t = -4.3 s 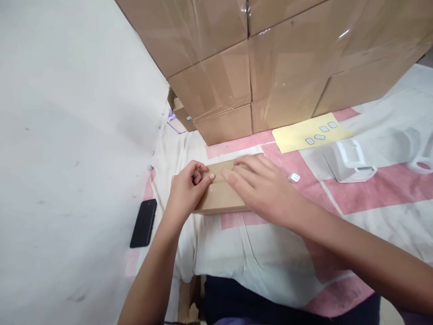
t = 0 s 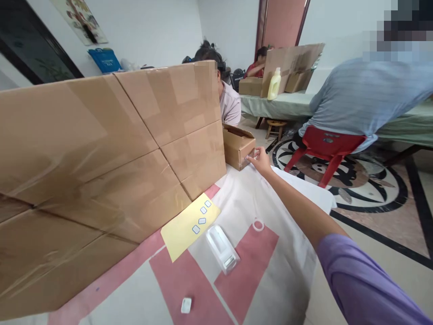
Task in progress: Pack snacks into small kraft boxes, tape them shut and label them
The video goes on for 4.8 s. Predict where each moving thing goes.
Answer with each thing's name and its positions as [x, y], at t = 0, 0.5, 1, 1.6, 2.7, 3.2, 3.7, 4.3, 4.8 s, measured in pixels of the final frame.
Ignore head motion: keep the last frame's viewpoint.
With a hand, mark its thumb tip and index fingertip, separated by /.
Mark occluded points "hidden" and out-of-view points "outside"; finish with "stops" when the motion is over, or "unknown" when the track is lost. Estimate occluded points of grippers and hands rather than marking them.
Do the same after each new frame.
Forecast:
clear lid with white ring: [256, 218] [256, 218] [258, 227] [242, 212] hidden [241, 203] hidden hidden [237, 209]
right hand: [246, 157]/[252, 149] [242, 156]/[242, 153] [257, 238]/[257, 234] [231, 209]/[235, 211] unknown

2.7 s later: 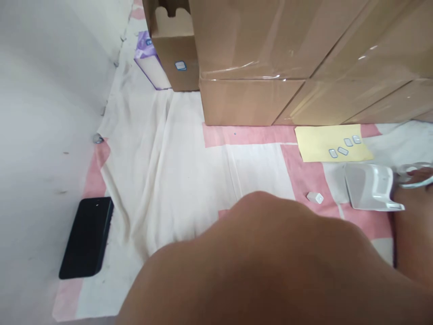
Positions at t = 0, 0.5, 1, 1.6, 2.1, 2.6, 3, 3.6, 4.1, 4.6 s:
clear tape roll: hidden hidden hidden outside outside outside outside outside outside [400, 222]
small white tape spindle: [315, 197] [315, 197] [315, 197] [315, 197] [315, 197] [315, 197] [315, 197] [327, 203] [351, 203] [355, 208]
clear lid with white ring: hidden [403, 173] hidden hidden [388, 174] stops

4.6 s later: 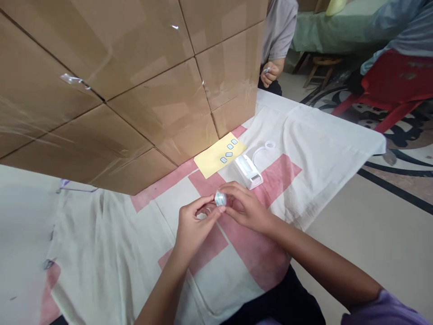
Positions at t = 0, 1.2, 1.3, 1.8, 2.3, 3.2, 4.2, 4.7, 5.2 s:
small kraft box with notched flaps: [57, 169] [57, 169] [57, 169] [57, 169] [57, 169] [57, 169] [57, 169] [57, 169] [23, 174]
purple tissue pack: [76, 186] [76, 186] [76, 186] [76, 186] [76, 186] [76, 186] [76, 186] [52, 181] [56, 195]
clear tape roll: [221, 199] [249, 165] [248, 154] [242, 162] [242, 164] [241, 168] [244, 164] stops
small white tape spindle: [219, 199] [248, 165] [246, 155] hidden hidden hidden hidden hidden hidden
left hand: [223, 207]/[219, 198] [226, 198]/[224, 190] [231, 192]/[229, 184] [257, 189]/[233, 158] [258, 188]/[233, 156] [255, 187]/[234, 157] [114, 211]/[116, 208] unknown
right hand: [222, 209]/[217, 195] [252, 175]/[249, 158] [253, 163]/[244, 147] [246, 161]/[231, 156] [247, 166]/[231, 159] [241, 184]/[233, 159] [220, 175]/[221, 164] [42, 203]/[35, 180] [17, 205]/[27, 188]

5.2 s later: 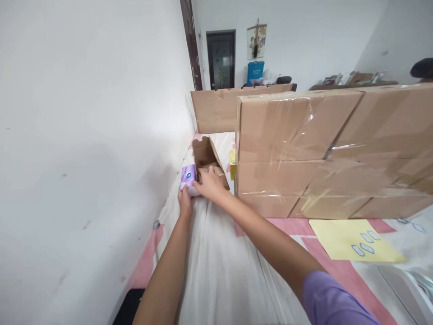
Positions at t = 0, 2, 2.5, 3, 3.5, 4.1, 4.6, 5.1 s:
small kraft box with notched flaps: [210, 166] outside outside outside outside [260, 292] [253, 288] [274, 312]
purple tissue pack: [189, 180] outside outside outside outside hidden hidden hidden
left hand: [186, 182]/[187, 181] outside outside outside outside outside/[227, 269] outside/[264, 295] outside

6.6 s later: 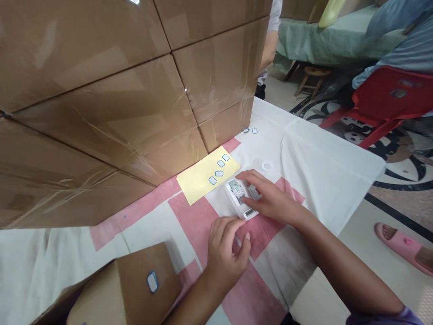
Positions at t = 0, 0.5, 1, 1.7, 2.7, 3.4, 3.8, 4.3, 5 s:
white tape dispenser: [242, 199] [236, 212] [231, 217] [232, 218] [237, 221] [237, 222] [237, 221] [237, 220] [241, 222]
clear tape roll: [238, 190] [230, 204] [228, 212] [229, 213] [230, 212] [231, 214] [230, 213] [230, 213] [234, 213]
left hand: [245, 233]/[246, 222] [248, 228]/[217, 199] [240, 231]/[223, 211] [242, 232]/[224, 209] [251, 236]/[224, 207] [256, 238]/[223, 208] [255, 235]/[225, 208] [237, 224]/[227, 209] [231, 216]/[228, 224]
right hand: [244, 198]/[235, 182] [238, 212]/[226, 193] [242, 222]/[225, 204] [241, 220]/[225, 209] [239, 219]/[225, 210] [240, 220]/[224, 209] [241, 218]/[235, 216] [240, 219]/[237, 218] [242, 220]/[239, 222]

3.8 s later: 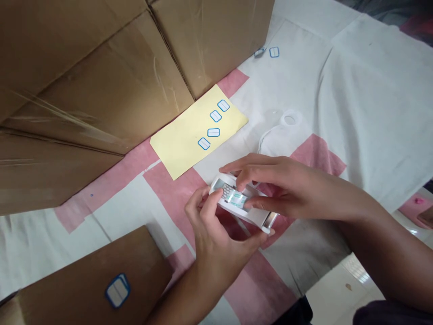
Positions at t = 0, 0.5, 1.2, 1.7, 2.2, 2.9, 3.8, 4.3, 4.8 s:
white tape dispenser: [242, 203] [242, 203] [252, 207] [256, 211] [258, 212] [252, 208] [256, 216] [253, 215] [246, 207]
clear tape roll: [231, 194] [231, 195] [238, 196] [240, 197] [242, 198] [238, 197] [242, 201] [239, 201] [239, 198]
left hand: [267, 220]/[222, 188] [241, 212]/[226, 188] [232, 202]/[226, 212] [226, 201]/[222, 212] [227, 202]/[222, 221] [196, 183]/[192, 192] [225, 201]/[217, 210] [218, 197]/[211, 205] [208, 198]/[193, 213]
right hand: [249, 203]/[239, 201] [248, 206]/[242, 205] [251, 206]/[246, 212] [250, 206]/[251, 210] [249, 207]/[252, 209] [253, 205]/[254, 212] [247, 208]/[251, 212] [247, 206]/[247, 212] [238, 213]/[244, 200]

